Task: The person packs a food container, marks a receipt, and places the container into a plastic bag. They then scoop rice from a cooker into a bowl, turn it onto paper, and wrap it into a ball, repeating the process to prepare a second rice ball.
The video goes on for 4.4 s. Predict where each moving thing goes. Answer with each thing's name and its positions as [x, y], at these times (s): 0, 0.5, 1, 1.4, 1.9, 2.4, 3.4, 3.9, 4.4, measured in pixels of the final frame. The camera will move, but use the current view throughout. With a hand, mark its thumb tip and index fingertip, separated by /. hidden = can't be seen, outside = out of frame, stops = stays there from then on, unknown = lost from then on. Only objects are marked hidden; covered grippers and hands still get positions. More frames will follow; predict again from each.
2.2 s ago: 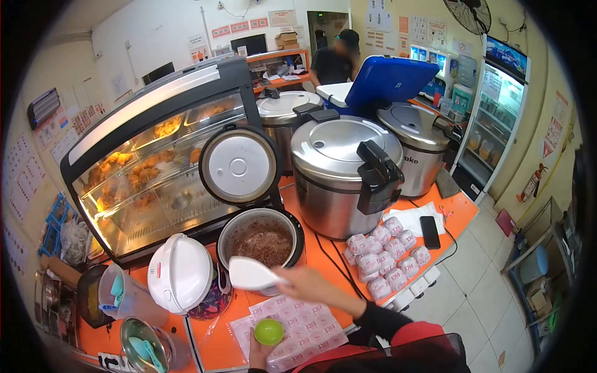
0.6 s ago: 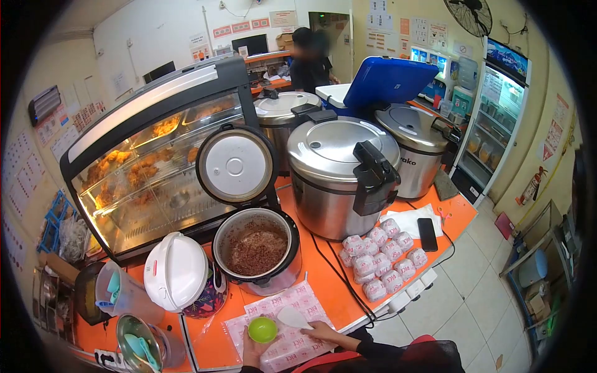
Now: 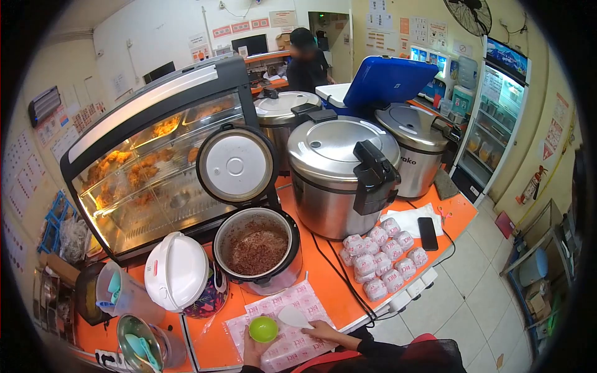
white rice paddle: [296, 318] [296, 318] [259, 237] [254, 250] [255, 252] [254, 221] [247, 240] [255, 251] [256, 253]
small green bowl: [264, 329] [264, 328] [251, 322] [257, 307] [256, 304] [227, 249] [199, 250] [236, 299] [230, 294]
right hand: [302, 331]/[304, 332] [302, 330]/[302, 331] [273, 237]/[276, 229] [258, 247]/[262, 240] [257, 251]/[259, 250] [260, 221]/[258, 224] [259, 240]/[263, 239] [258, 242]/[263, 238] [262, 242]/[263, 243]

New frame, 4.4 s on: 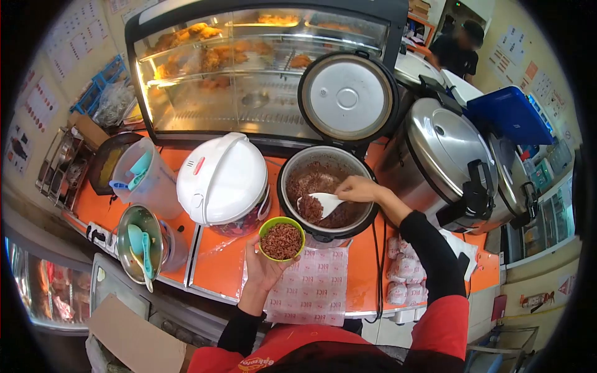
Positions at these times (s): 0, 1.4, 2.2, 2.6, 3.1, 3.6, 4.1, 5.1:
white rice paddle: [326, 202] [318, 174] [313, 212] [341, 171] [330, 172] [322, 178] [321, 180] [322, 193]
small green bowl: [281, 240] [271, 198] [286, 244] [286, 209] [313, 187] [311, 187] [306, 187] [338, 278]
left hand: [256, 233]/[283, 226] [244, 195]/[266, 184] [260, 237]/[287, 231] [264, 206]/[282, 194] [295, 176]/[312, 171] [296, 175]/[311, 169] [298, 189]/[293, 175] [306, 292]/[299, 271]
right hand: [340, 195]/[338, 196] [330, 182]/[331, 184] [327, 207]/[330, 201] [358, 173]/[359, 168] [356, 202]/[362, 200] [348, 198]/[352, 207] [354, 210]/[354, 213] [362, 288]/[331, 265]

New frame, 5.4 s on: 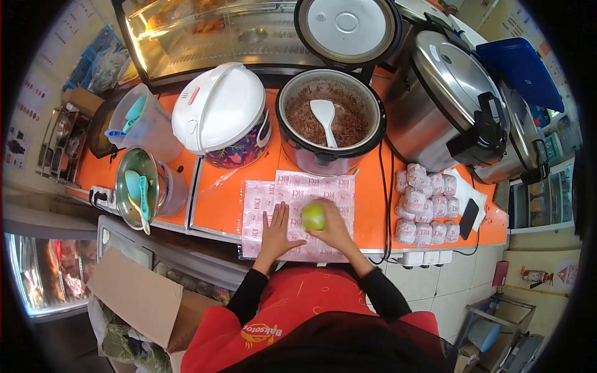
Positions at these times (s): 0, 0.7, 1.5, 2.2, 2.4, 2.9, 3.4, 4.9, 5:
small green bowl: [313, 217] [380, 200] stops
left hand: [304, 243]/[286, 207] [293, 247]/[292, 239] [297, 247]/[295, 241] [282, 211]/[278, 207] [264, 212]/[262, 211] [280, 226]/[270, 218] [277, 210]/[279, 206] [289, 229]/[295, 222] [289, 223]/[294, 215]
right hand: [310, 229]/[315, 201] [370, 207]/[389, 202] [331, 245]/[334, 242] [343, 221]/[343, 215] [344, 222]/[349, 211] [319, 229]/[328, 210] [328, 191]/[323, 177] [333, 238]/[332, 231] [333, 232]/[334, 225]

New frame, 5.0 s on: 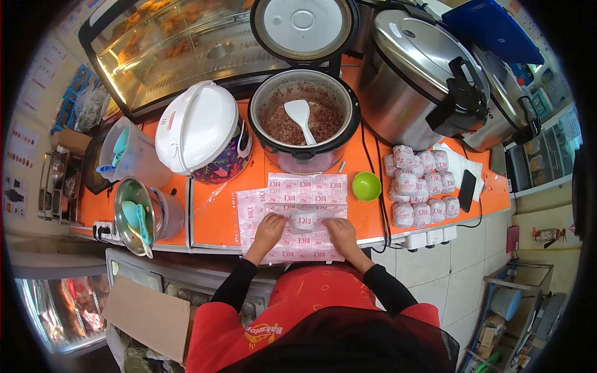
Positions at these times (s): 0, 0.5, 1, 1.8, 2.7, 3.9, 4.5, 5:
white rice paddle: [299, 116] [299, 116] [299, 116] [299, 116] [299, 116] [304, 90] [300, 97] [279, 113]
small green bowl: [366, 186] [366, 186] [366, 186] [366, 186] [360, 186] [284, 191] [291, 188] [290, 185]
pink printed rice wrapping paper: [304, 220] [307, 217] [307, 216] [375, 209] [413, 212] hidden hidden hidden
left hand: [283, 226]/[287, 218] [289, 223]/[289, 210] [291, 218]/[294, 205] [374, 211]/[370, 197] [352, 188]/[351, 178] [259, 174]/[282, 163] [266, 171]/[272, 161] [265, 171]/[271, 159]
right hand: [328, 228]/[327, 221] [329, 225]/[330, 216] [322, 217]/[319, 204] [372, 216]/[377, 197] [422, 211]/[434, 205] [316, 94]/[320, 92] [313, 105]/[318, 98] [294, 115]/[295, 113]

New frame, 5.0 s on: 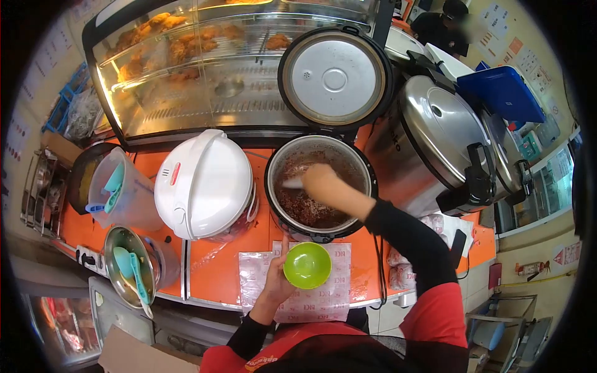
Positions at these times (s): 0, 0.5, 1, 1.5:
white rice paddle: [296, 183] [312, 205] [327, 207] [297, 214]
right hand: [312, 188]/[313, 185] [329, 196]/[331, 191] [335, 204]/[342, 191] [304, 213]/[309, 203]

